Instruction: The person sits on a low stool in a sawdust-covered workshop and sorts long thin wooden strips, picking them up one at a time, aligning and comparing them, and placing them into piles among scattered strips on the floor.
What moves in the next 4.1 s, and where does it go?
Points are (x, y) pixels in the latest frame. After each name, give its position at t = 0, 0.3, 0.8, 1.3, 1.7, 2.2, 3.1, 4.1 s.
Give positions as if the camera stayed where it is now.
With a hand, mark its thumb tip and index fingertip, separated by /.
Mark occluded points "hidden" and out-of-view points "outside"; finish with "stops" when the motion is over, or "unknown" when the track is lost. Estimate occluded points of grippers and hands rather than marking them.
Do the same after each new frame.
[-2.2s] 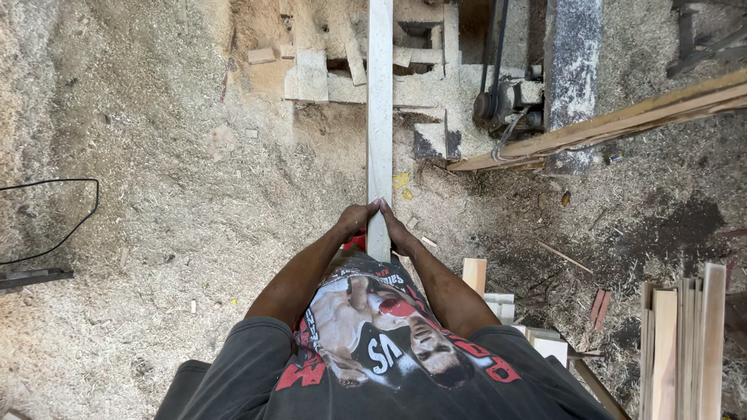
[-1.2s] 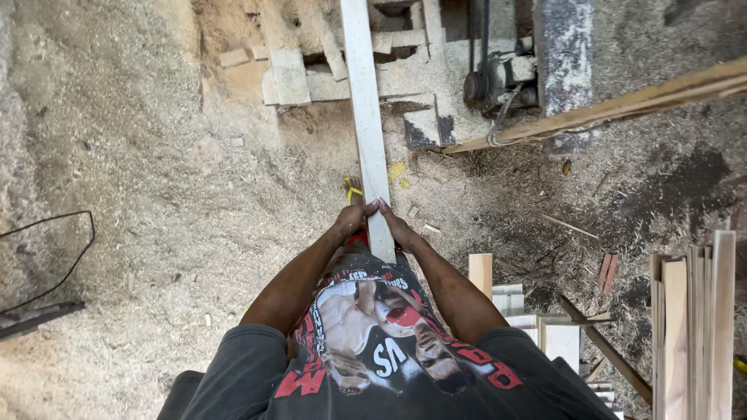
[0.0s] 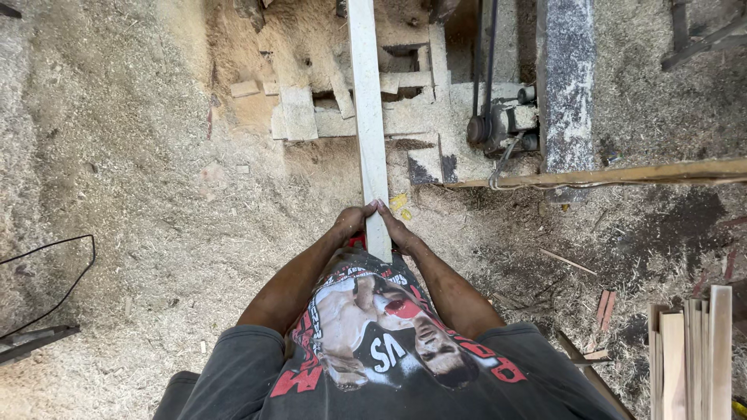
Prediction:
long pale wooden plank: (370, 128) (372, 122) (369, 107) (368, 95) (369, 87) (367, 68) (404, 20) (404, 20)
left hand: (375, 203)/(376, 219) (376, 195)/(379, 212) (375, 179)/(380, 197) (372, 166)/(374, 184) (373, 153)/(374, 173) (371, 134)/(375, 153) (302, 77)/(305, 91) outside
right hand: (381, 202)/(368, 216) (383, 194)/(370, 209) (381, 179)/(363, 199) (379, 164)/(366, 179) (380, 151)/(368, 167) (378, 129)/(365, 151) (302, 65)/(317, 60) outside

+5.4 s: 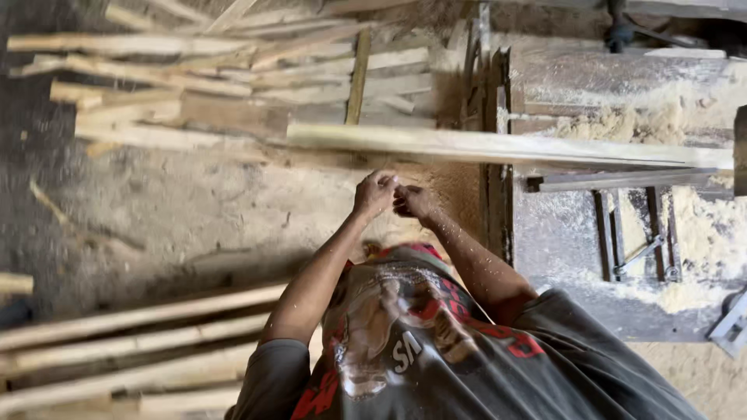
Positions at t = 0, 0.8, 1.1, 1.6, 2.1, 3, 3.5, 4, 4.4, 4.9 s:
long pale wooden plank: (508, 147) (433, 164) (414, 163) (400, 162) (391, 164) (380, 162) (373, 161) (358, 160) (348, 159) (336, 158)
long thin wooden slat: hidden (431, 181) (412, 180) (397, 180) (389, 183) (377, 184) (371, 182) (353, 183) (345, 183) (334, 183)
left hand: (395, 180)/(391, 176) (357, 172)/(352, 165) (359, 168)/(354, 161) (354, 168)/(351, 159) (345, 167)/(341, 161) (328, 168)/(326, 162) (318, 166)/(317, 160) (306, 166)/(304, 161) (295, 165)/(295, 160) (283, 163)/(285, 159)
right hand: (398, 184)/(397, 192) (374, 175)/(353, 178) (362, 167)/(364, 180) (362, 172)/(351, 185) (353, 176)/(344, 190) (333, 177)/(329, 191) (326, 178)/(317, 192) (312, 177)/(303, 191) (302, 178)/(301, 189) (293, 178)/(286, 194)

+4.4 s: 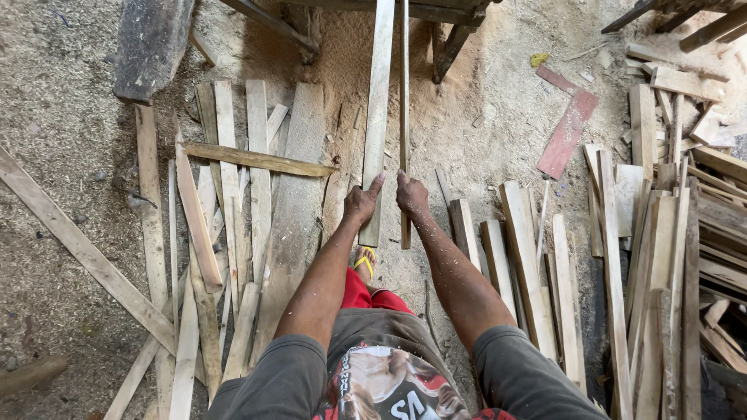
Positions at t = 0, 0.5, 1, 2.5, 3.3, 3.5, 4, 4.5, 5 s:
long pale wooden plank: (377, 121) (376, 132) (373, 144) (369, 176) (364, 194) (363, 194) (364, 194) (364, 199) (363, 214)
long thin wooden slat: (405, 123) (404, 134) (405, 148) (409, 180) (409, 198) (410, 200) (411, 200) (411, 207) (411, 223)
left hand: (383, 175)/(362, 195) (381, 188)/(360, 205) (380, 198)/(357, 214) (376, 228)/(357, 242) (372, 243)/(355, 253) (371, 244)/(353, 253) (371, 250)/(352, 260) (371, 258)/(354, 270) (371, 266)/(352, 276)
right hand: (397, 169)/(401, 180) (398, 178)/(405, 197) (399, 189)/(406, 207) (404, 220)/(403, 249) (403, 236)/(404, 264) (405, 237)/(404, 266) (404, 245)/(406, 272) (405, 250)/(404, 278) (403, 265)/(406, 281)

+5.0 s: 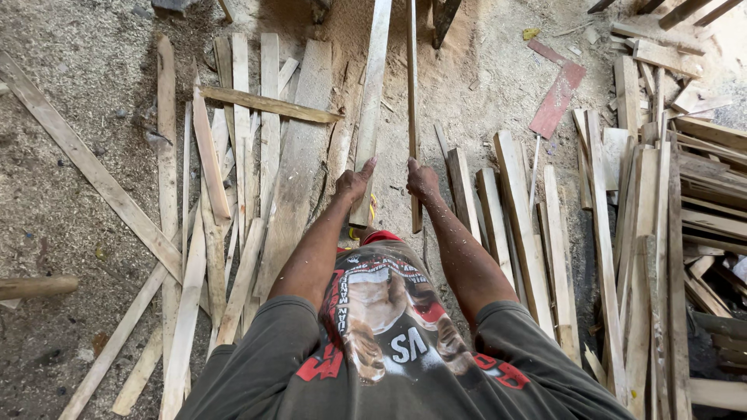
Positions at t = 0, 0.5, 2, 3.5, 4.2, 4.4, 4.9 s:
long pale wooden plank: (370, 112) (368, 123) (362, 166) (357, 201) (356, 221) (355, 229) (351, 253)
long thin wooden slat: (413, 114) (413, 127) (412, 168) (410, 202) (410, 223) (407, 227) (413, 253)
left hand: (376, 158)/(358, 181) (374, 169)/(357, 190) (370, 210)/(353, 230) (365, 244)/(353, 265) (365, 263)/(345, 276) (363, 271)/(346, 290) (359, 290)/(341, 307)
right hand: (406, 155)/(407, 176) (408, 164)/(406, 195) (408, 207)/(407, 236) (407, 247)/(407, 248) (406, 270)/(410, 264) (402, 276)/(407, 272) (408, 294)/(417, 284)

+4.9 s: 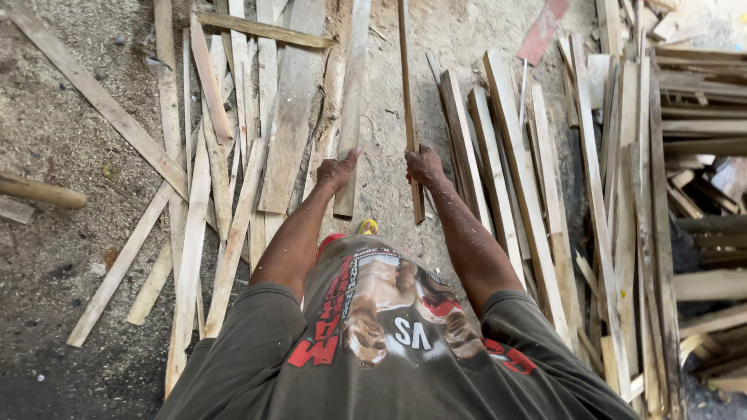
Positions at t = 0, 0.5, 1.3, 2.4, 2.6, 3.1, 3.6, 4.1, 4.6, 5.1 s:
long pale wooden plank: (351, 107) (372, 165) (396, 96) outside stops
long thin wooden slat: (410, 111) (415, 180) (439, 113) outside outside (419, 50) (475, 80) (481, 26) outside outside
left hand: (360, 147)/(343, 178) (386, 221)/(369, 230) (389, 147)/(408, 152) outside outside (423, 75)/(425, 82) outside outside (525, 9)/(522, 24) outside
right hand: (406, 150)/(414, 148) (415, 245)/(424, 229) (446, 174)/(449, 173) outside (403, 15)/(410, 21) (428, 82)/(453, 89) (450, 82)/(475, 75) (469, 46)/(508, 39) (526, 50)/(551, 42) outside

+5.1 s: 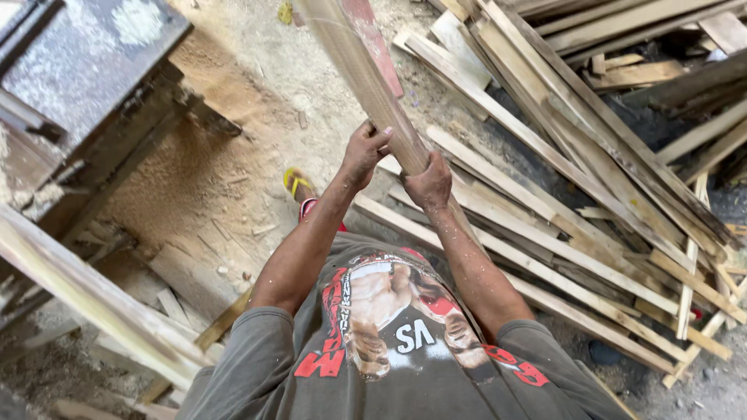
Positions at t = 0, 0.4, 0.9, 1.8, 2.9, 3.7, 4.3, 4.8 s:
long thin wooden slat: (403, 140) (341, 32) outside outside outside outside outside hidden
left hand: (388, 128)/(392, 120) (349, 48)/(350, 51) outside outside outside outside outside outside
right hand: (404, 171)/(426, 156) (347, 80)/(370, 72) outside outside outside outside outside outside

